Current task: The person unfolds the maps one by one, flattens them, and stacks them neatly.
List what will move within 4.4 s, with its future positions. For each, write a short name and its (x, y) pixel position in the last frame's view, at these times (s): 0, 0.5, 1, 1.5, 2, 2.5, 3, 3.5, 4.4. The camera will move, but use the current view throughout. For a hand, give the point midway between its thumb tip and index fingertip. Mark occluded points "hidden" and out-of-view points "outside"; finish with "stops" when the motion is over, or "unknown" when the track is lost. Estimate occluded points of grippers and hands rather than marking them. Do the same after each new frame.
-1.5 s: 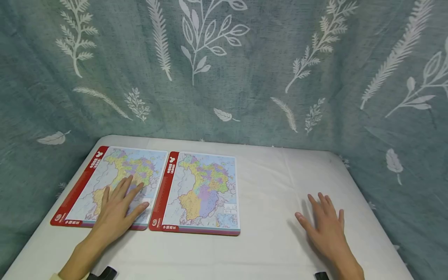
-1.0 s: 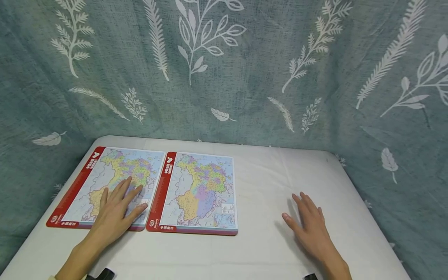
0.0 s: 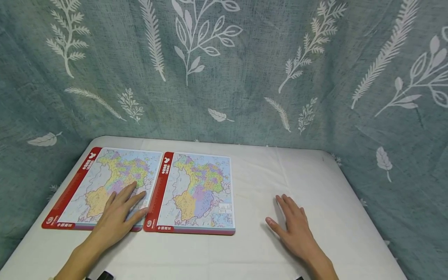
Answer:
red-edged folding map of China: (193, 191) (193, 191) (193, 191) (193, 191) (194, 191) (194, 189) (194, 189) (199, 187) (208, 185)
left hand: (156, 200) (159, 202) (163, 203) stops
right hand: (275, 205) (269, 208) (260, 209) (244, 212) (237, 216) (235, 220) (238, 227) (245, 220) (263, 216)

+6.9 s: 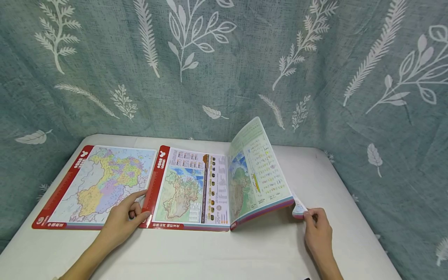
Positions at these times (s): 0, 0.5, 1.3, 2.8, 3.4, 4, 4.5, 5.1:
red-edged folding map of China: (234, 183) (237, 183) (242, 184) (247, 186) (248, 187) stops
right hand: (310, 211) (318, 212) (335, 216) (354, 216) (360, 217) (367, 219) stops

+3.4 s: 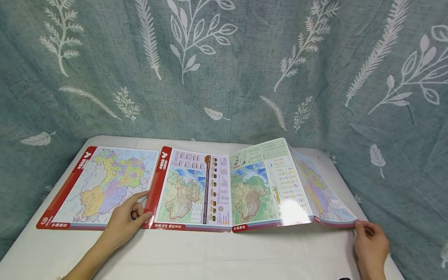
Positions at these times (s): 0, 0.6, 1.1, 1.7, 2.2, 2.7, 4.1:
left hand: (160, 201) (160, 201) (160, 201) (160, 200) (158, 199) (156, 199) (145, 197)
right hand: (363, 218) (370, 220) (373, 220) (373, 221) (372, 220) (372, 220) (339, 209)

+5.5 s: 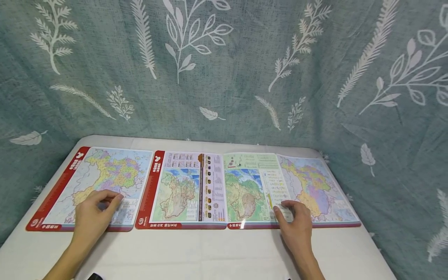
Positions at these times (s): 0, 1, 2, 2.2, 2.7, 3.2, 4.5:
left hand: (131, 195) (129, 194) (124, 193) (123, 192) (112, 191) (109, 192) (84, 195)
right hand: (282, 204) (256, 202) (240, 200) (237, 201) (227, 204) (220, 206) (194, 209)

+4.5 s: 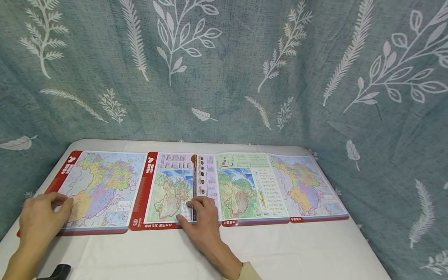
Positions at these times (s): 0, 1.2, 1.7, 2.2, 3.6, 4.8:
left hand: (76, 198) (57, 202) (53, 203) (51, 206) (51, 204) (57, 203)
right hand: (189, 208) (171, 209) (160, 212) (152, 215) (137, 215) (138, 210)

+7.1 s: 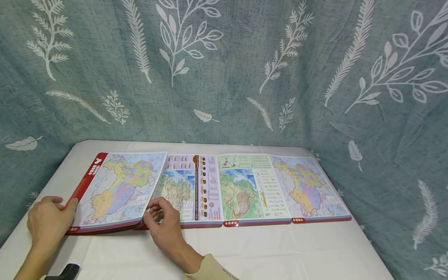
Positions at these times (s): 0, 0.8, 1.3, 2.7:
red-edged folding map of China: (114, 191) (119, 192) (126, 192) (149, 189)
left hand: (77, 199) (86, 200) (95, 199) (116, 198)
right hand: (154, 208) (156, 212) (168, 210) (189, 206)

